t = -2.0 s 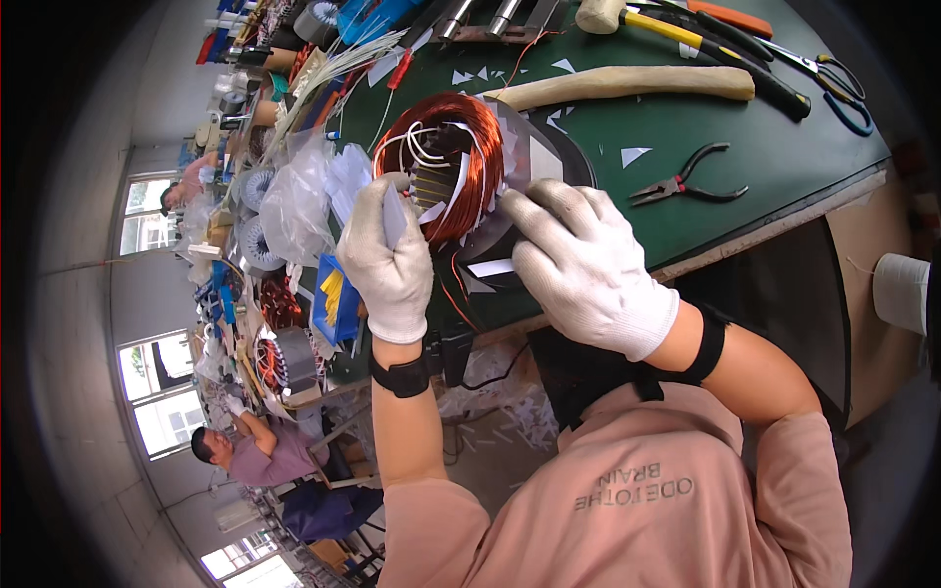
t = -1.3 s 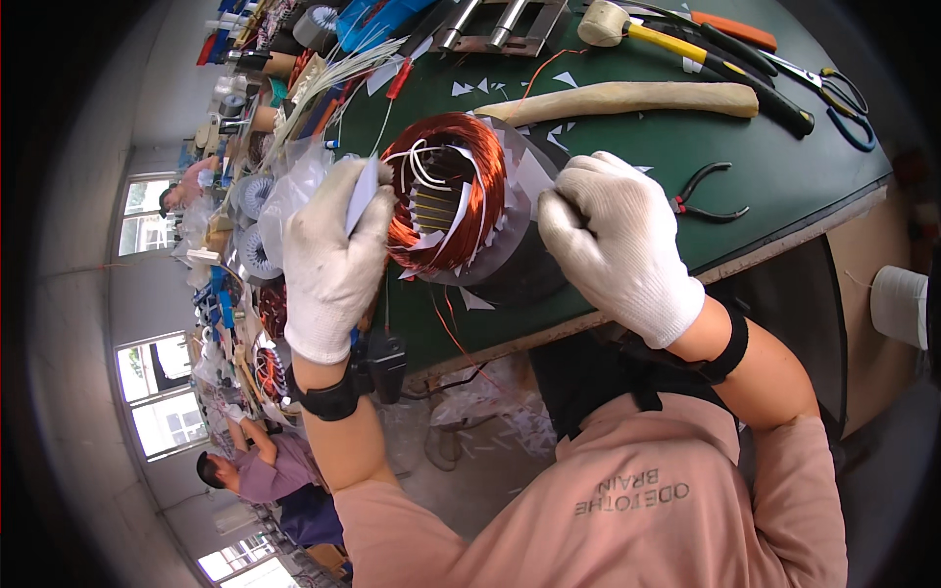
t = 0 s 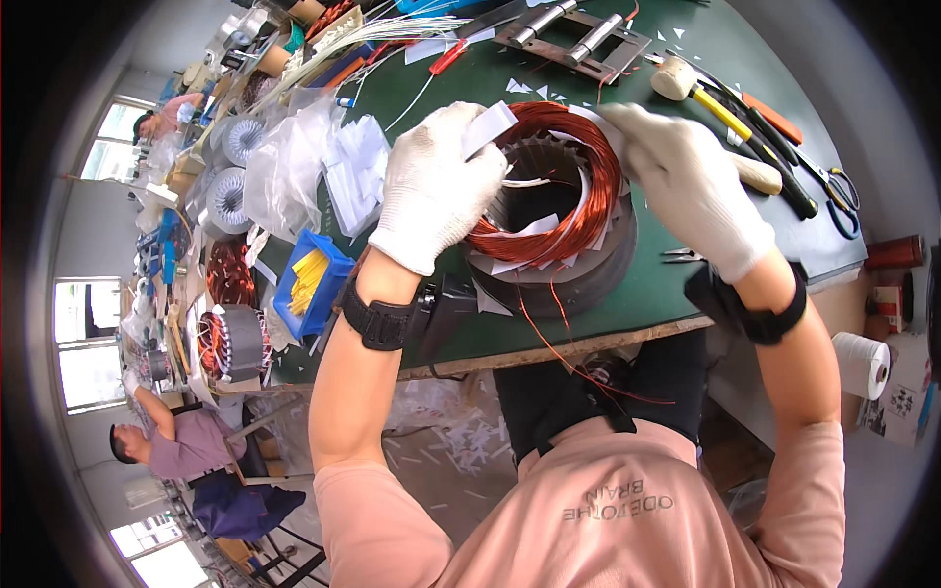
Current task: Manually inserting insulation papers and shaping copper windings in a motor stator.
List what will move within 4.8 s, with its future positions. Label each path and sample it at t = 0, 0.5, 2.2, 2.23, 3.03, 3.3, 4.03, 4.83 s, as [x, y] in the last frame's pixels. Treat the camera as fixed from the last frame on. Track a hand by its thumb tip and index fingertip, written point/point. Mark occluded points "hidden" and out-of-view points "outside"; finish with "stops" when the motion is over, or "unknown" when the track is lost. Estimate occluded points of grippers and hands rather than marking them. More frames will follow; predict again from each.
motor stator with copper windings: [547, 197] [545, 195] [546, 196] [552, 195] [542, 194] [544, 202] [587, 217] [557, 186]
red and black needle-nose pliers: [688, 256] [688, 256] [688, 256] [688, 256] [667, 174] [644, 198] [689, 218] [737, 244]
stack of white insulation papers: [488, 129] [490, 125] [514, 104] [523, 103] [506, 116] [522, 125] [473, 78] [577, 182]
white insulation paper strip: [603, 129] [607, 140] [625, 143] [625, 143] [625, 143] [625, 143] hidden hidden
left hand: [494, 149]/[489, 124] [494, 147]/[490, 123] [530, 118]/[511, 94] [530, 119]/[509, 93] [515, 123]/[500, 97] [507, 130]/[513, 106] [545, 21]/[570, 20] [600, 196]/[580, 157]
right hand: [627, 140]/[609, 133] [612, 129]/[577, 110] [690, 193]/[682, 177] [694, 213]/[689, 195] [681, 197]/[678, 185] [663, 221]/[668, 214] [615, 203]/[617, 127] [620, 293]/[619, 266]

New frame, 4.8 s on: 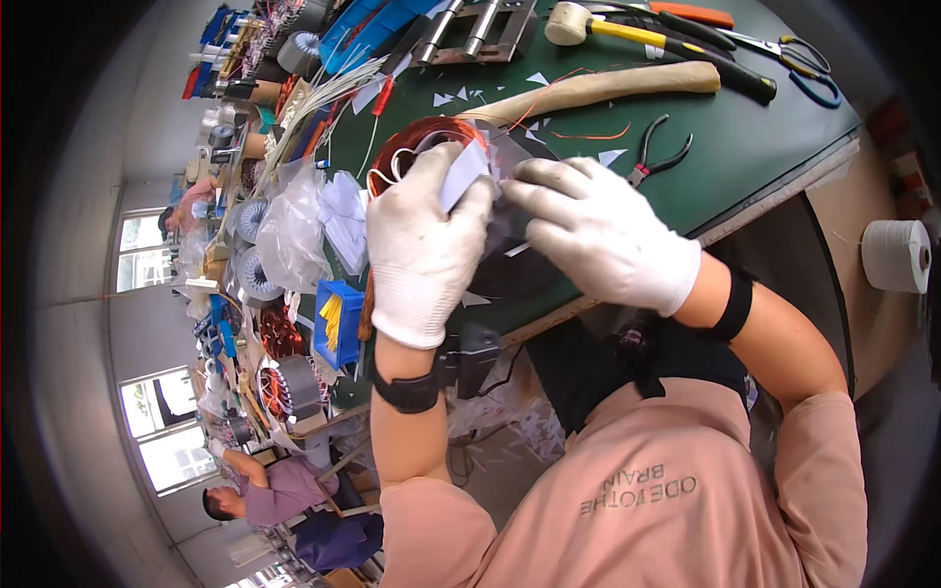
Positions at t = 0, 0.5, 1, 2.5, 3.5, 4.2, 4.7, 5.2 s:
motor stator with copper windings: [459, 184] [452, 186] [452, 188] [471, 186] [476, 190] [461, 202] [475, 205] [475, 205]
stack of white insulation papers: [463, 175] [426, 254] [430, 252] [414, 140] [411, 149] [293, 171] [358, 187] [299, 267]
white insulation paper strip: [515, 247] [489, 288] [514, 221] [480, 120] [471, 114] [473, 126] [504, 231] [504, 231]
white insulation paper strip: hidden hidden hidden hidden hidden hidden [346, 116] [588, 50]
left hand: [484, 178]/[462, 152] [447, 250]/[449, 203] [453, 245]/[455, 201] [411, 166]/[403, 144] [411, 171]/[406, 137] [316, 157]/[339, 143] [325, 150]/[373, 134] [309, 271]/[300, 274]
right hand: [550, 255]/[544, 230] [520, 302]/[519, 274] [539, 232]/[547, 227] [503, 118]/[493, 115] [504, 110]/[475, 101] [500, 138]/[488, 131] [345, 158]/[365, 163] [580, 52]/[556, 32]

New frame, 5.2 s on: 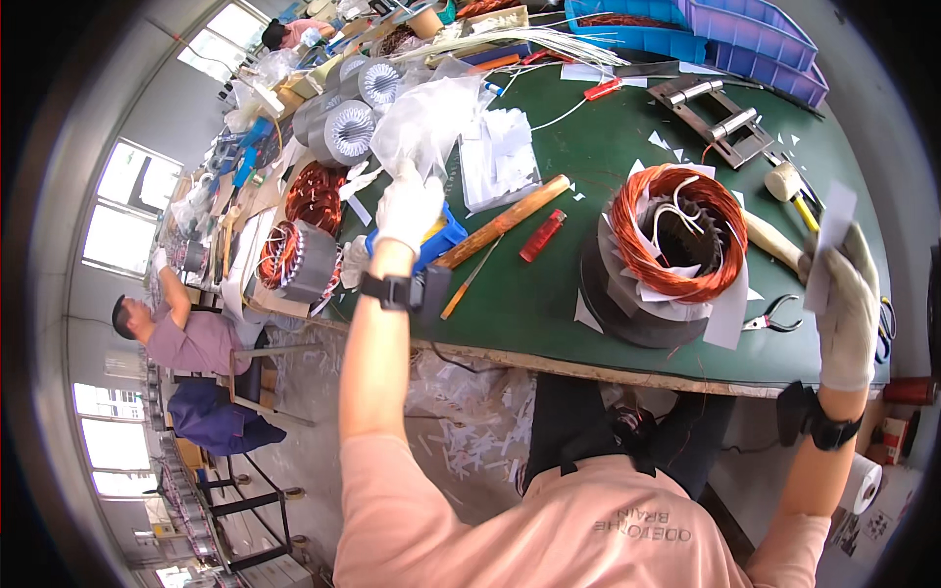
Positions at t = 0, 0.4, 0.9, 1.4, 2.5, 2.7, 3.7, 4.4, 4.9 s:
motor stator with copper windings: [666, 247] [666, 247] [666, 247] [666, 247] [694, 245] [693, 242] [684, 240] [698, 267] [692, 256]
white insulation paper strip: [728, 309] [728, 309] [728, 309] [728, 309] [712, 264] [705, 267] [695, 273] [725, 319] [725, 319]
white insulation paper strip: [829, 247] [829, 313] [818, 319] [804, 311] hidden hidden [686, 320] [731, 285] [727, 253]
left hand: [432, 167]/[415, 163] [393, 122]/[383, 121] [393, 141]/[382, 146] [426, 140]/[424, 114] [685, 282]/[687, 257] [679, 280]/[672, 269] [661, 305]/[659, 293] [725, 246]/[718, 224] [746, 227]/[732, 212]
right hand: [831, 249]/[818, 214] [833, 312]/[828, 291] [819, 316]/[815, 299] [796, 328]/[792, 310] [679, 359]/[681, 346] [675, 356]/[677, 339] [694, 343]/[700, 327] [732, 302]/[739, 310] [727, 272]/[732, 283]

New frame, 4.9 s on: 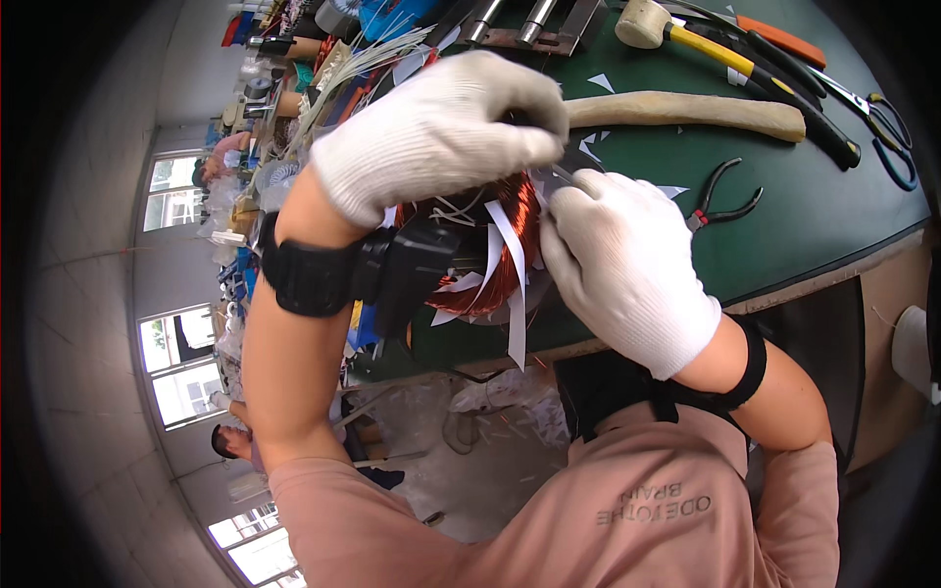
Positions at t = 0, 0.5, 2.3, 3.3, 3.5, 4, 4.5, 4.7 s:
motor stator with copper windings: [485, 243] [479, 223] [489, 226] [480, 236] [486, 234] [487, 233] [485, 239] [499, 226]
white insulation paper strip: [541, 198] [577, 228] [598, 223] [594, 187] [556, 139] [567, 158] [571, 167] [585, 154]
left hand: [537, 155]/[527, 141] [430, 214]/[405, 169] [444, 166]/[436, 165] [439, 177]/[445, 147] [438, 182]/[445, 146] [439, 180]/[445, 141] [435, 182]/[441, 150] [462, 168]/[452, 149]
right hand: [555, 222]/[573, 228] [557, 196]/[564, 198] [572, 181]/[569, 172] [557, 145]/[530, 131] [558, 141]/[524, 125] [561, 145]/[527, 132] [541, 144]/[525, 125] [495, 125]/[514, 113]

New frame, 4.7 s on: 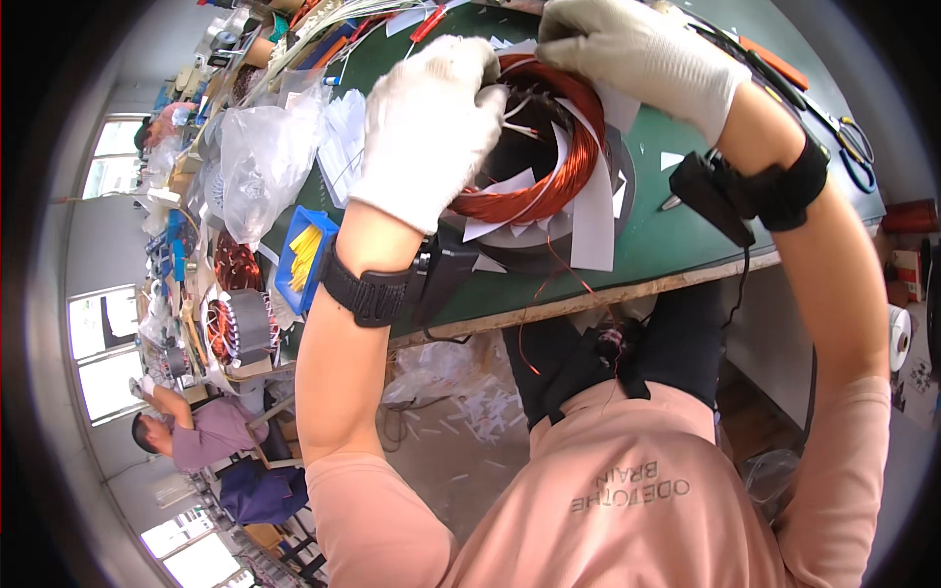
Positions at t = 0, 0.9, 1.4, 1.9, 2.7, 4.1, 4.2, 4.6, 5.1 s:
motor stator with copper windings: [529, 150] [513, 169] [522, 167] [525, 151] [524, 155] [443, 165] [482, 147] [530, 171] [530, 171]
red and black needle-nose pliers: [672, 201] [672, 201] [672, 201] [706, 171] [637, 137] [668, 144] stops
white insulation paper strip: [617, 103] [572, 103] [581, 98] [589, 87] [591, 105] [626, 105] stops
left hand: [491, 91]/[483, 73] [476, 75]/[475, 65] [485, 75]/[480, 68] [486, 70]/[470, 77] [481, 74]/[469, 72] [364, 123]/[352, 134] [389, 107]/[375, 120] [442, 11]/[442, 10] [403, 45]/[392, 28]
right hand: [546, 54]/[553, 54] [517, 66]/[533, 58] [511, 64]/[532, 58] [721, 173]/[721, 158] [671, 167]/[661, 146] [521, 284]/[519, 274] [601, 261]/[601, 245] [759, 170]/[763, 156] [755, 162]/[753, 148]

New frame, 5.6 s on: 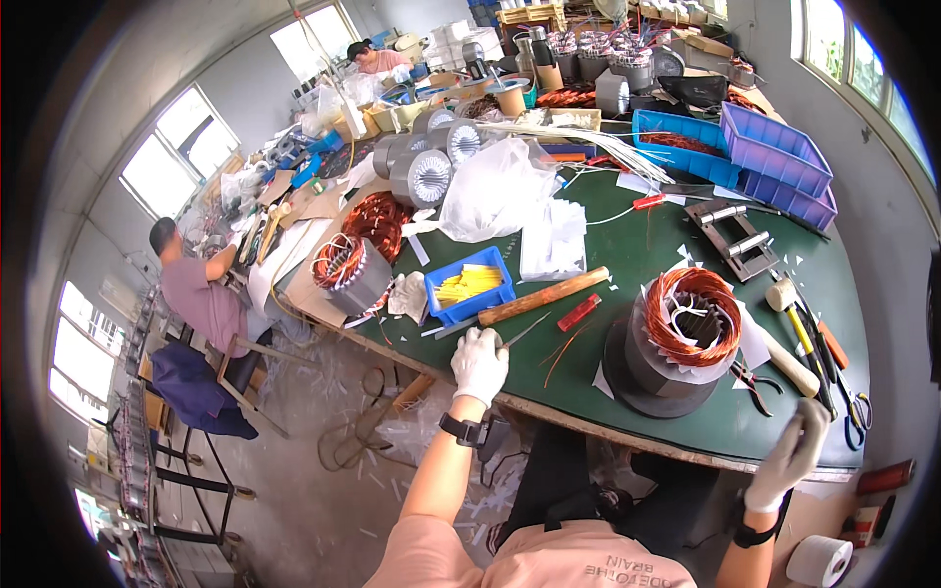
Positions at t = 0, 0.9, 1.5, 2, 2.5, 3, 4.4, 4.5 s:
white insulation paper strip: [751, 341] [751, 341] [751, 341] [751, 341] [751, 341] [751, 341] [710, 243] [712, 242]
thin bamboo slot tool: [513, 340] [758, 435] [753, 394] [783, 286] [768, 307] [775, 300] hidden hidden
left hand: [503, 350]/[493, 345] [665, 315]/[671, 304] [687, 285]/[702, 266] [679, 277]/[705, 260] [687, 276]/[701, 264] [694, 288]/[708, 271] [683, 275]/[700, 263] [684, 273]/[701, 260]
right hand: [795, 421]/[798, 403] [747, 416]/[749, 393] [738, 367]/[735, 360] [771, 280]/[760, 291] [833, 291]/[804, 325] [807, 290]/[789, 307] [720, 353]/[713, 336] [723, 347]/[717, 332]

